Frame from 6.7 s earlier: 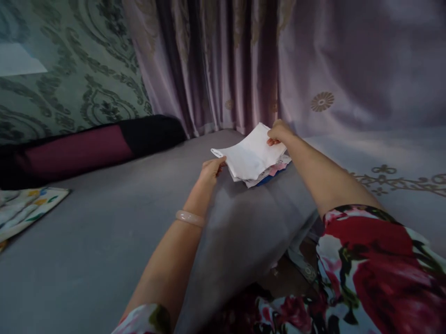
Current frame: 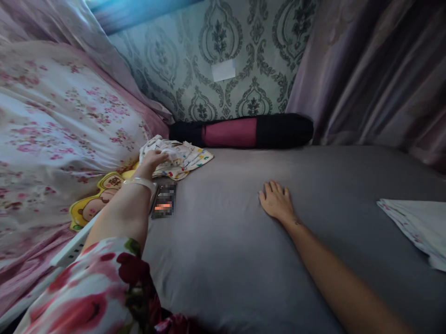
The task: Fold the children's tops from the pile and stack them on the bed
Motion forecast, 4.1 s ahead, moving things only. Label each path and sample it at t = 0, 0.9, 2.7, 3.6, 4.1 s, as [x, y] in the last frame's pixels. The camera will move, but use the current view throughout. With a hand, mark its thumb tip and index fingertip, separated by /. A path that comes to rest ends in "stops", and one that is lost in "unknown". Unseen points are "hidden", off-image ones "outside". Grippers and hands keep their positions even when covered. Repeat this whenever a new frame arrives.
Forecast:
white lion-print children's top: [169, 156] [238, 148] [331, 189] [266, 192] [260, 194]
left hand: [169, 156]/[165, 159] [238, 109]/[232, 104] [286, 171]/[291, 166] [244, 152]/[242, 155] [241, 153]/[240, 158]
right hand: [262, 192]/[266, 184] [266, 183]/[261, 179] unknown

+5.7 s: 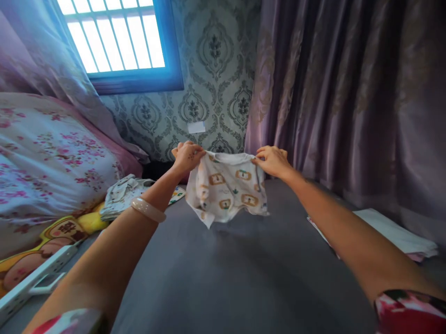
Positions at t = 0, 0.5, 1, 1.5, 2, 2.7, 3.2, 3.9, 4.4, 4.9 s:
white lion-print children's top: [227, 187] [229, 177] [235, 198] [238, 183] [234, 194] [239, 249] [236, 240] [234, 229] [233, 229] [231, 224]
left hand: [204, 152]/[203, 155] [204, 153]/[204, 156] [217, 159]/[214, 162] [215, 154]/[213, 158] [203, 154]/[201, 156] [215, 205]/[215, 207] [212, 201]/[212, 201] [215, 195]/[215, 197] [218, 195]/[216, 196] [248, 202]/[251, 203]
right hand: [252, 154]/[254, 159] [249, 157]/[252, 160] [256, 161]/[259, 163] [258, 156]/[261, 159] [266, 157]/[267, 161] [253, 208]/[253, 209] [247, 201]/[249, 202] [242, 195]/[241, 194] [240, 195]/[241, 195] [262, 199]/[266, 206]

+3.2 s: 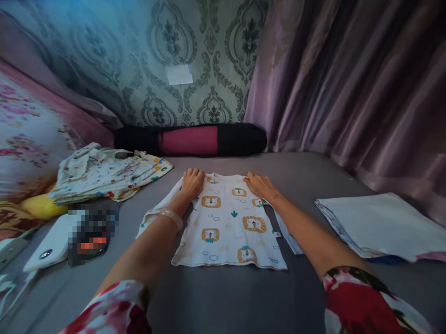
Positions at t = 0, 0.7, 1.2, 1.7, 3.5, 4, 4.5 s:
white lion-print children's top: [230, 220] [228, 205] [227, 205] stops
left hand: [202, 178]/[203, 177] [207, 170]/[207, 172] [212, 170]/[209, 171] [247, 180]/[250, 180] [258, 184]/[257, 178] [261, 187]/[258, 178] [261, 187]/[258, 178]
right hand: [245, 179]/[248, 180] [240, 170]/[239, 169] [237, 170]/[238, 170] [264, 176]/[267, 185] [300, 180]/[303, 180] [258, 170]/[256, 172] [257, 173]/[256, 167]

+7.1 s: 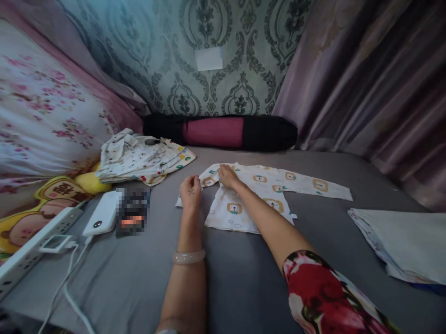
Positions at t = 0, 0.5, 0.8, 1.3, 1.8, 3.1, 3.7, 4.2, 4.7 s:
left hand: [197, 178]/[200, 178] [190, 196]/[184, 196] [179, 193]/[179, 192] [176, 164]/[174, 162] [170, 168]/[168, 158] [198, 176]/[201, 169] [203, 175]/[200, 168] [201, 174]/[199, 172] [213, 199]/[205, 206]
right hand: [219, 171]/[219, 167] [223, 170]/[220, 165] [222, 172]/[219, 167] [219, 172]/[218, 167] [215, 175]/[216, 167] [216, 175]/[217, 167] [211, 176]/[215, 167] [252, 198]/[247, 187] [287, 226]/[292, 232]

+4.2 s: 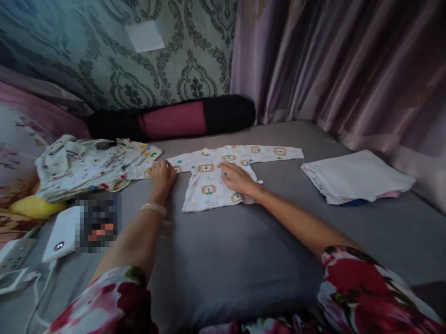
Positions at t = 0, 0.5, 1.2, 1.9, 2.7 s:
left hand: [170, 166]/[169, 165] [187, 186]/[182, 195] [186, 200]/[181, 198] [222, 185]/[223, 178] [218, 158]/[212, 154]
right hand: [224, 175]/[217, 167] [257, 191]/[262, 194] [263, 190]/[264, 191] [225, 186]/[224, 176] [223, 158]/[225, 150]

